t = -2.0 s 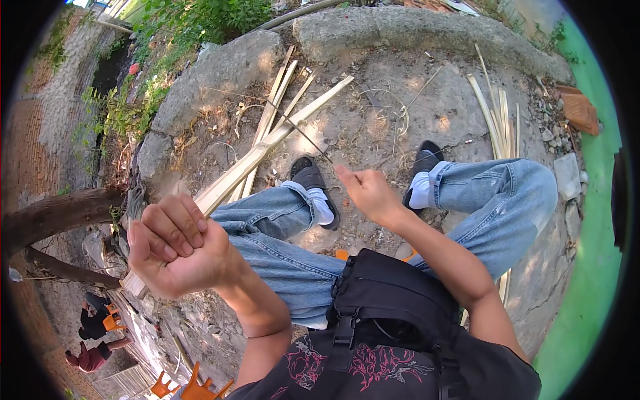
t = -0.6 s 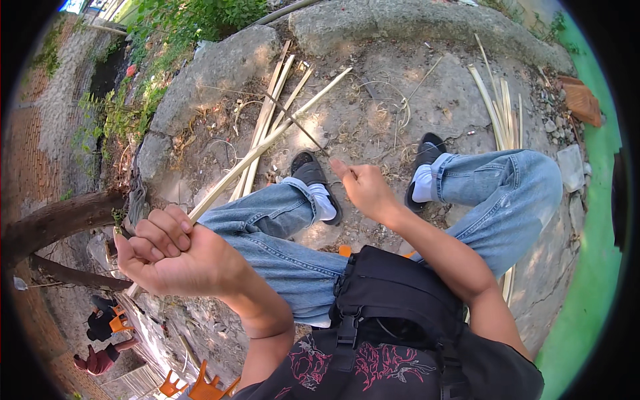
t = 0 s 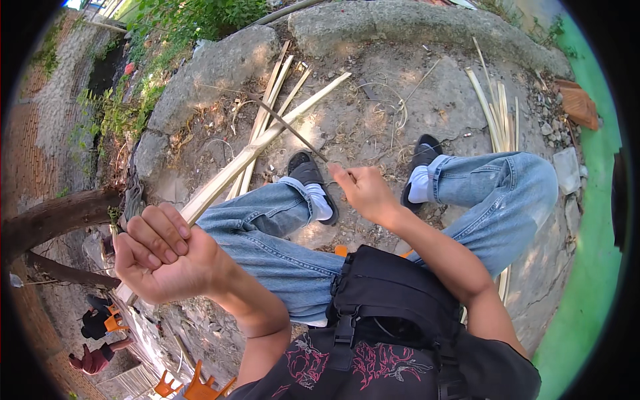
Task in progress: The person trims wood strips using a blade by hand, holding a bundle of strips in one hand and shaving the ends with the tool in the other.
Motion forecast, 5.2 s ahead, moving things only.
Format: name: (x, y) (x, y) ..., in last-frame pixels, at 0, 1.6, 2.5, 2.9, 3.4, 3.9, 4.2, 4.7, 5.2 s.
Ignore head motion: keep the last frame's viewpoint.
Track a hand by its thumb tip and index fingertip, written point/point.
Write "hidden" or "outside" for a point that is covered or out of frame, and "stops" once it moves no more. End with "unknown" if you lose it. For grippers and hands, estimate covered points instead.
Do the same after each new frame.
long flat bamboo strip: (246, 157) (247, 165) (246, 171) (246, 168) (239, 169) (220, 179) (247, 179) (260, 175) (260, 173)
long knife with wooden handle: (298, 136) (274, 143) (287, 144) (326, 123) (294, 139) (306, 124) (268, 148) (302, 134) (253, 179)
left hand: (117, 239)/(150, 266) (105, 246)/(143, 276) (100, 253)/(134, 286) (99, 244)/(127, 274) (96, 248)/(124, 278) (107, 311)/(135, 282) (124, 330)/(173, 305) (150, 341)/(191, 316) (116, 309)/(179, 309)
right hand: (336, 167)/(357, 192) (325, 170)/(346, 193) (327, 174)/(348, 198) (349, 153)/(366, 177) (339, 164)/(354, 187) (348, 158)/(365, 191) (330, 195)/(356, 222) (344, 181)/(362, 209) (320, 212)/(346, 229)

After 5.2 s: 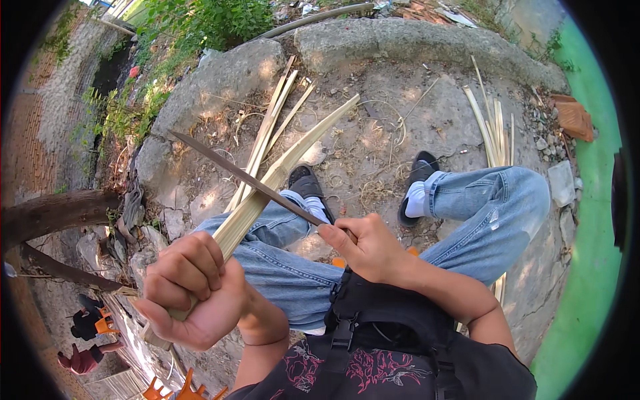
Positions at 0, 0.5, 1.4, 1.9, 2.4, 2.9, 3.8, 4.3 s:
long flat bamboo strip: (273, 178) (272, 175) (268, 180) (269, 182) (273, 175) (280, 183) (278, 171) (260, 169)
long knife with wooden handle: (260, 187) (266, 174) (254, 191) (274, 167) (311, 140) (292, 151) (323, 133) (314, 142)
left hand: (129, 297)/(189, 302) (127, 289)/(184, 296) (121, 275)/(172, 287) (122, 274)/(174, 288) (132, 295)/(188, 298) (178, 331)/(195, 302) (158, 308)/(186, 293) (102, 298)/(155, 278)
right hand: (322, 218)/(345, 236) (318, 208)/(342, 231) (313, 224)/(337, 239) (319, 202)/(339, 224) (345, 177)/(361, 205) (348, 179)/(372, 210) (357, 160)/(377, 191) (345, 178)/(362, 205)

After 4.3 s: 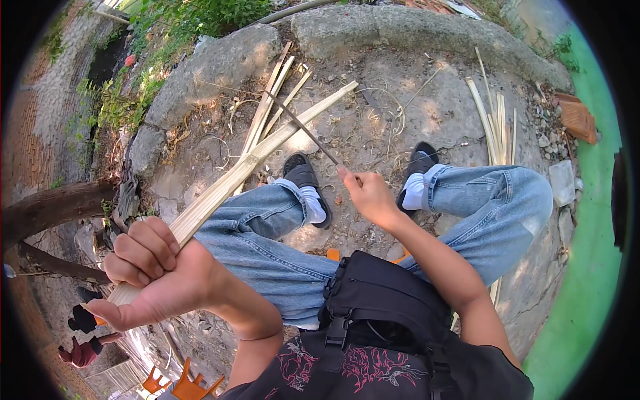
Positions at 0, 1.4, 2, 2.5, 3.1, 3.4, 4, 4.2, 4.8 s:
long flat bamboo strip: (245, 167) (226, 165) (230, 175) (195, 178) (129, 252) (154, 233) (293, 184) (300, 189) (315, 180)
long knife with wooden handle: (307, 132) (302, 143) (295, 149) (351, 122) (347, 124) (339, 113) (315, 161) (306, 187) (309, 185)
left hand: (89, 310)/(141, 284) (83, 271)/(111, 249) (89, 277)/(113, 265) (95, 285)/(99, 246) unknown
right hand: (339, 171)/(356, 198) (334, 174)/(346, 190) (333, 172)/(349, 191) (361, 150)/(370, 172) (358, 177)/(381, 192) (390, 167)/(396, 209) (374, 209)/(391, 228) (371, 233)/(391, 245) (380, 225)/(395, 239)

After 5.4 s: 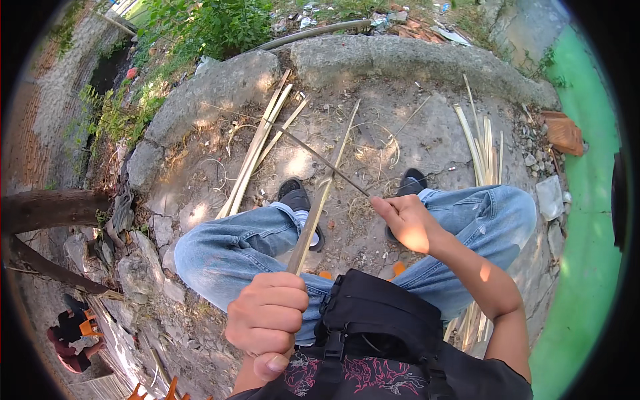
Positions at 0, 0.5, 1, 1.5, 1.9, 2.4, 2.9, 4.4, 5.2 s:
long flat bamboo strip: (320, 197) (326, 192) (322, 192) (311, 193) (313, 191) (318, 195) (280, 183) (283, 173) (269, 178)
long knife with wooden handle: (328, 165) (337, 158) (329, 159) (306, 174) (289, 205) (309, 178) (276, 161) (337, 142) (305, 156)
left hand: (282, 355)/(276, 331) (285, 362)/(281, 336) (279, 359)/(276, 332) (261, 349)/(267, 328) (271, 342)/(273, 327) (273, 346)/(276, 330) (185, 307)/(218, 306) (158, 290)/(201, 297) (156, 278)/(184, 284)
right hand: (368, 204)/(387, 227) (372, 188)/(391, 216) (369, 194)/(388, 223) (358, 207)/(376, 233) (357, 228)/(376, 249) (364, 200)/(383, 225) (339, 189)/(361, 214) (350, 180)/(360, 203) (330, 196)/(343, 218)

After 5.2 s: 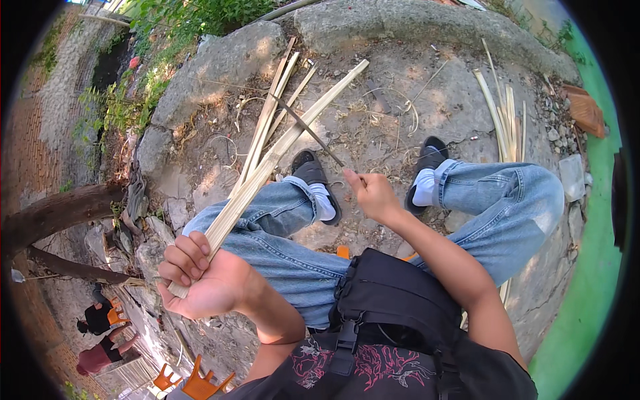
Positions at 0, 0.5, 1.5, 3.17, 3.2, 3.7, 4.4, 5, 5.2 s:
long flat bamboo strip: (268, 164) (264, 169) (245, 191) (236, 159) (237, 158) (233, 162) (237, 161) (242, 153) (252, 149)
long knife with wooden handle: (312, 134) (291, 147) (276, 176) (335, 103) (348, 98) (284, 129) (281, 132) (306, 112) (375, 94)
left hand: (156, 281)/(186, 284) (158, 276)/(185, 280) (131, 308)/(160, 316) (107, 262)/(125, 275) (108, 262)/(127, 274) (111, 265)/(132, 275) (113, 268)/(133, 277) (107, 262)/(125, 277) (110, 260)/(128, 274)
right hand: (341, 177)/(356, 199) (329, 185)/(344, 201) (330, 207)/(345, 221) (354, 121)/(366, 143) (357, 117)/(370, 138) (322, 145)/(342, 165) (315, 154)/(335, 171) (343, 125)/(359, 146) (383, 106)/(394, 125)

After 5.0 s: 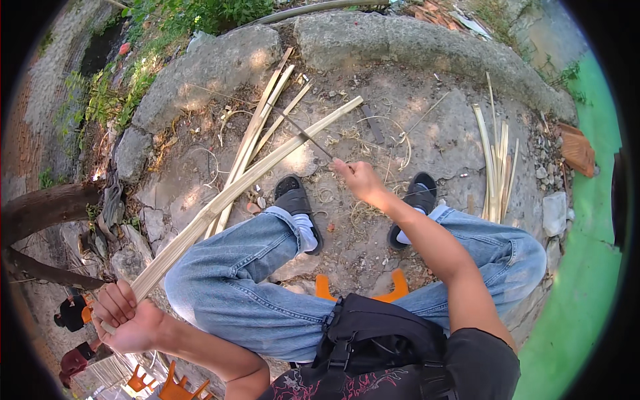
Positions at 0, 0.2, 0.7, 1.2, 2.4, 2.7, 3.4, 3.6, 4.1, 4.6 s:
long flat bamboo strip: (236, 189) (247, 185) (219, 205) outside (467, 140) (412, 108) (151, 216) (156, 220) (176, 224) (193, 219)
long knife with wooden handle: (306, 135) (378, 121) (355, 128) (368, 164) (569, 150) (528, 154) (381, 169) (358, 177) (329, 189) (325, 182)
left hand: (94, 307)/(114, 321) (97, 307)/(117, 320) (83, 316)/(110, 326) unknown
right hand: (344, 156)/(357, 178) (385, 136)/(393, 155) (366, 143)/(391, 161) (369, 232)/(389, 207) (514, 119)/(521, 140) (493, 123)/(495, 129) (376, 205)/(401, 216) (375, 205)/(396, 226) (353, 221)/(364, 248) (352, 217)/(360, 241)

